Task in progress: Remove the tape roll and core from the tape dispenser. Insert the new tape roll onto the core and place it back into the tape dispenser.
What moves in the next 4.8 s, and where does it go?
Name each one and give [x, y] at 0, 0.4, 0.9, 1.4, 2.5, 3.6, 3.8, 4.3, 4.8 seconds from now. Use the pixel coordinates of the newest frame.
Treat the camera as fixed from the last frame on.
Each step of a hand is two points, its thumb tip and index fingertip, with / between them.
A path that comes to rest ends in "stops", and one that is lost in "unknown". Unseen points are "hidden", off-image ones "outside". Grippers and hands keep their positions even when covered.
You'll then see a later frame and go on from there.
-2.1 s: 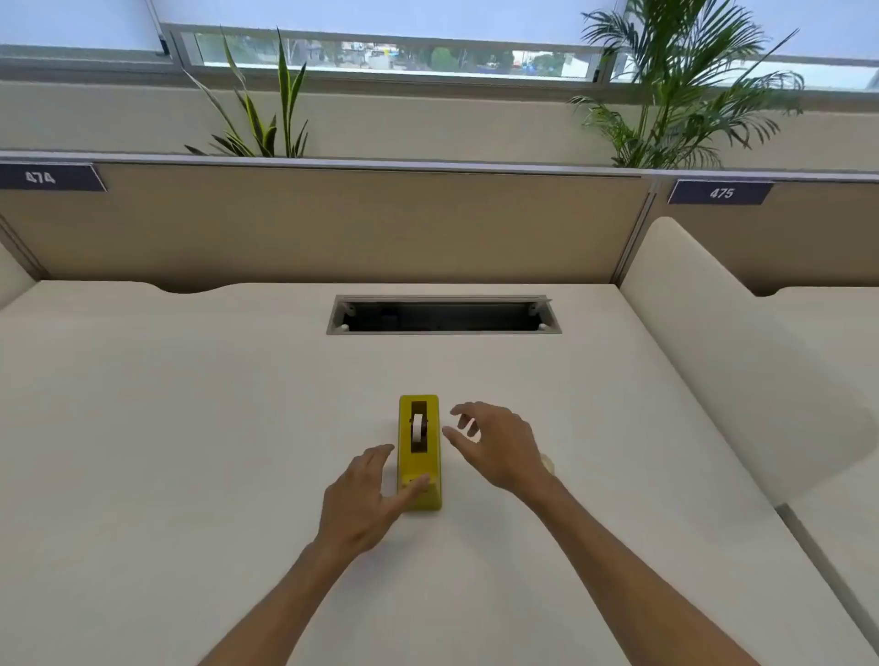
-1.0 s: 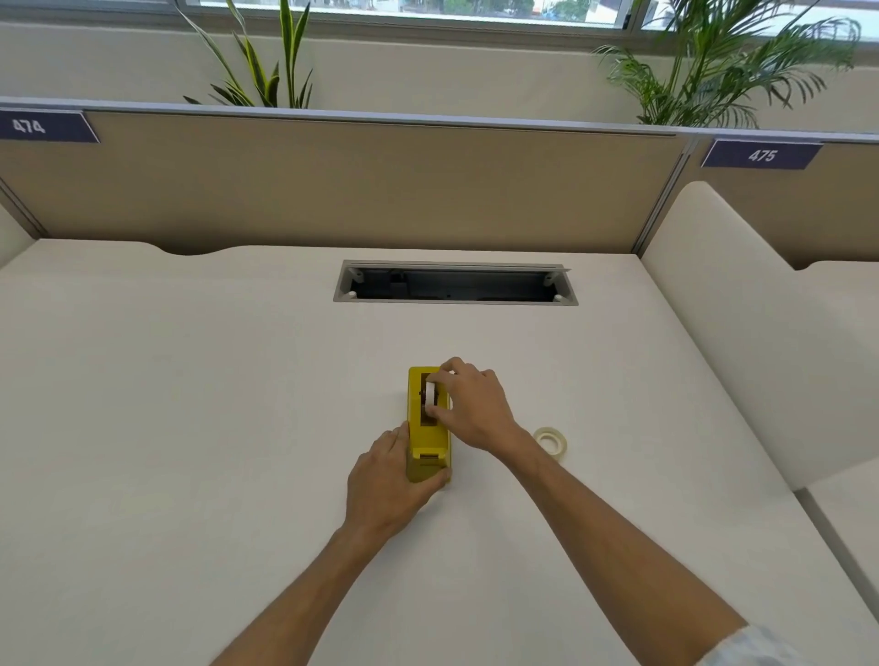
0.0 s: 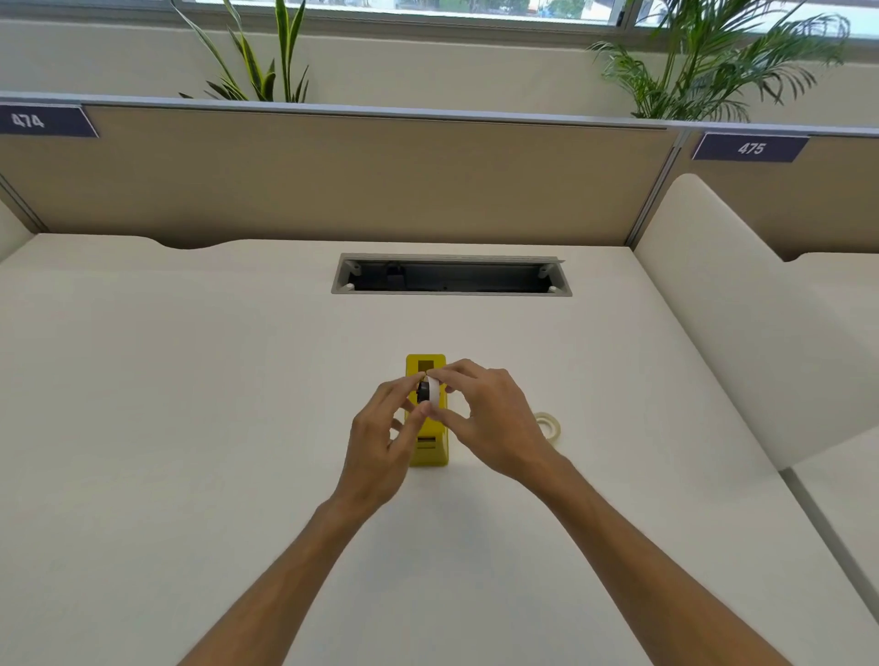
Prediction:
thin white tape roll: [434, 394] [446, 409] [485, 409] [484, 427] stops
black plastic tape core: [424, 391] [433, 405] [428, 395] [431, 402] [439, 418] [455, 414] [455, 415] [464, 413] [455, 413]
thicker cream tape roll: [544, 427] [544, 427] hidden hidden [541, 428] [478, 417] [469, 417] [460, 415] [459, 416]
left hand: [423, 402]/[425, 374] [420, 413]/[429, 391] [419, 407]/[423, 381] [422, 418]/[425, 389] [431, 427]/[435, 405] [444, 425]/[449, 401] [445, 427]/[450, 400] [447, 425]/[448, 398] [465, 440]/[451, 386]
right hand: [426, 406]/[426, 375] [437, 427]/[443, 387] [472, 420]/[479, 396] [468, 416]/[476, 393] [533, 440]/[540, 402] [481, 423]/[478, 405] [471, 426]/[468, 405] [445, 419]/[471, 403] [443, 404]/[463, 408]

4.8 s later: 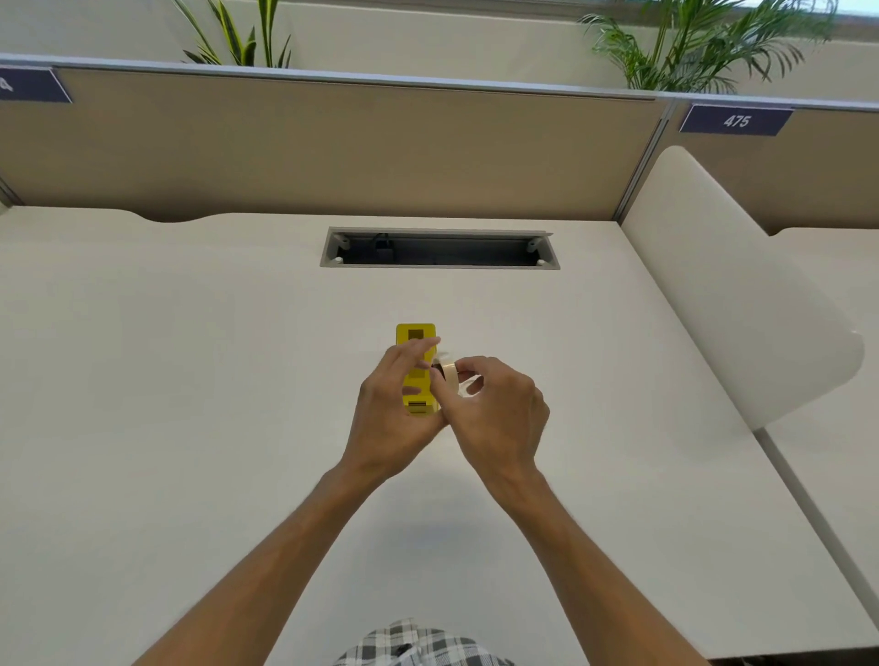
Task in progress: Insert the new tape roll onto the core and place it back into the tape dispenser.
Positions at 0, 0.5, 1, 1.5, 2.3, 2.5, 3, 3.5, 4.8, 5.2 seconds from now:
black plastic tape core: [445, 372] [435, 361] [420, 341] [415, 340] [416, 350] [416, 348] [413, 340] [414, 345] stops
thicker cream tape roll: [449, 373] [440, 360] [425, 341] [419, 340] [420, 348] [420, 347] [418, 339] [417, 344] stops
left hand: [455, 399]/[441, 347] [444, 377]/[433, 342] [421, 357]/[420, 323] [412, 356]/[416, 328] [409, 364]/[418, 335] [412, 362]/[418, 334] [415, 357]/[417, 329] [415, 364]/[417, 338] [421, 353]/[420, 340] [424, 354]/[420, 332]
right hand: [434, 363]/[453, 368] [428, 353]/[440, 360] [417, 335]/[425, 346] [412, 333]/[423, 348] [410, 342]/[423, 362] [412, 339]/[423, 360] [411, 331]/[423, 351] [409, 338]/[426, 346] [424, 347]/[417, 343] [423, 337]/[417, 339]

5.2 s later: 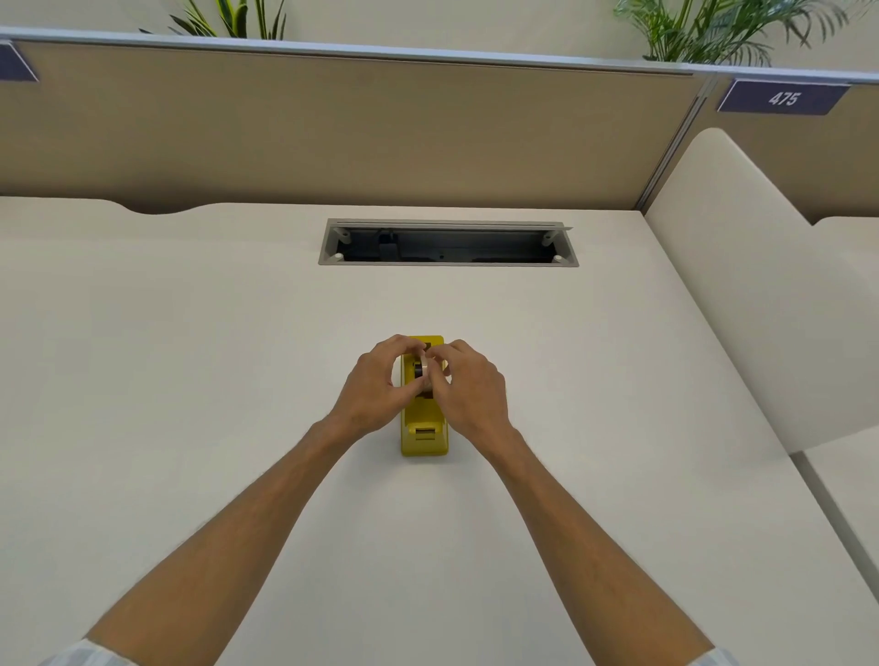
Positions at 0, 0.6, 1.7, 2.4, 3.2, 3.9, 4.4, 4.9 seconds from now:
left hand: [433, 376]/[428, 349] [433, 379]/[423, 336] [427, 381]/[430, 353] [430, 382]/[431, 353] [417, 386]/[424, 350] [416, 388]/[420, 349] stops
right hand: [431, 355]/[425, 355] [430, 354]/[425, 355] [429, 357]/[428, 360] [428, 357]/[426, 358] [431, 375]/[426, 377] [431, 397]/[428, 396] [433, 401]/[430, 402] [434, 408]/[431, 411]

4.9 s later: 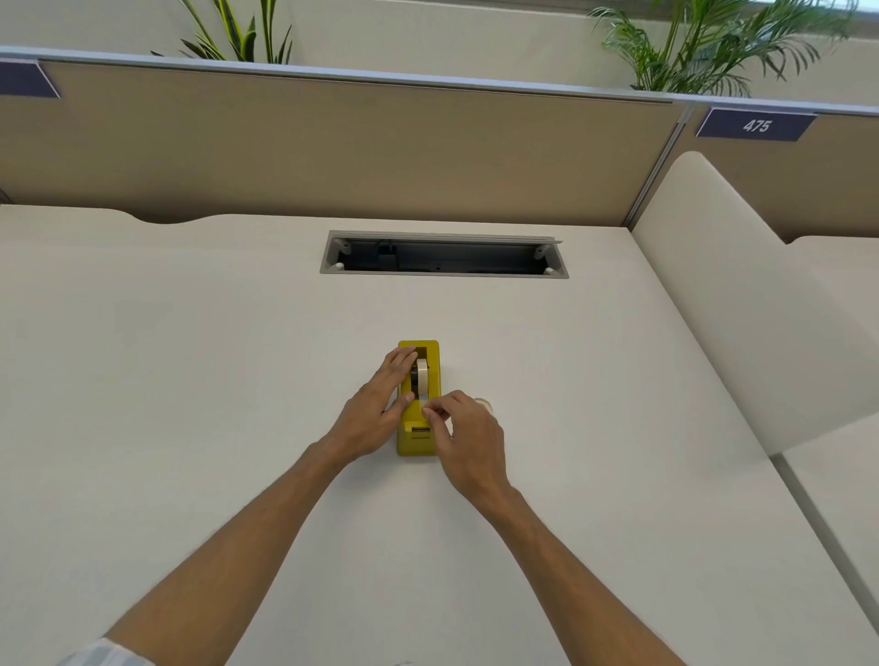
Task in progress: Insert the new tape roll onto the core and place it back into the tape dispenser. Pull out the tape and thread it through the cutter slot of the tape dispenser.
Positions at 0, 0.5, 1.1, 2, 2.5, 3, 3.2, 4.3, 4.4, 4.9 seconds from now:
left hand: [409, 393]/[412, 351] [411, 391]/[409, 350] [412, 390]/[410, 352] [428, 394]/[429, 412] [426, 385]/[432, 398] [426, 395]/[428, 406] [426, 400]/[430, 408] [427, 387]/[432, 362] stops
right hand: [430, 405]/[427, 408] [427, 414]/[424, 417] [431, 425]/[427, 427] [431, 425]/[426, 423] [429, 428]/[425, 427] [430, 425]/[427, 422] [431, 425]/[427, 422] [439, 364]/[436, 366] [437, 355]/[435, 357] [434, 341]/[431, 343]

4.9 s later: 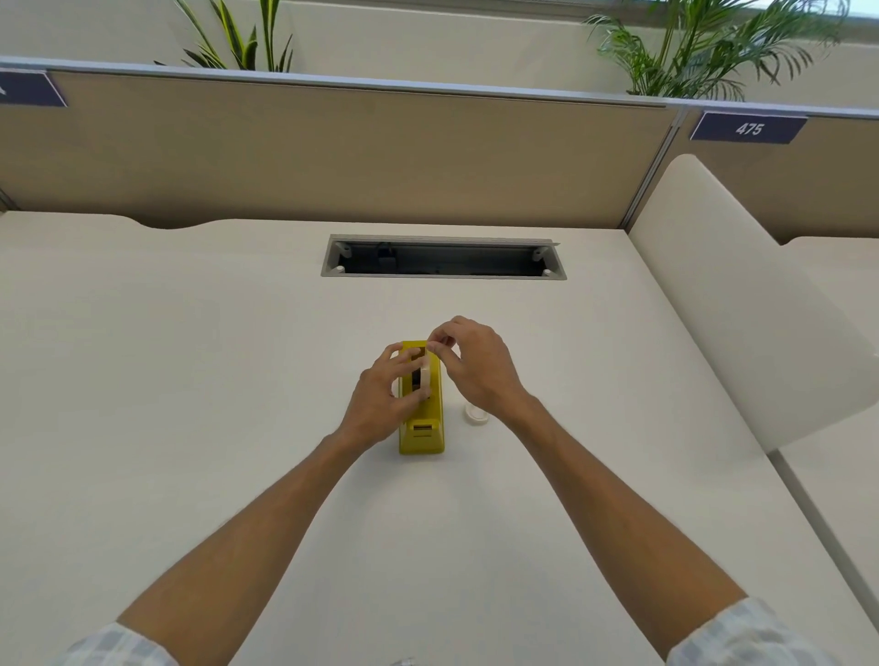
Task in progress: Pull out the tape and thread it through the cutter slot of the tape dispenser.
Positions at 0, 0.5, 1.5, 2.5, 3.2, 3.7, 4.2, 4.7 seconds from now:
right hand: [433, 340]/[430, 342] [430, 345]/[429, 346] [428, 356]/[426, 358] [427, 357]/[427, 360] [428, 365]/[425, 366] [428, 366]/[426, 368] [426, 371]/[427, 372] [426, 379]/[425, 368]

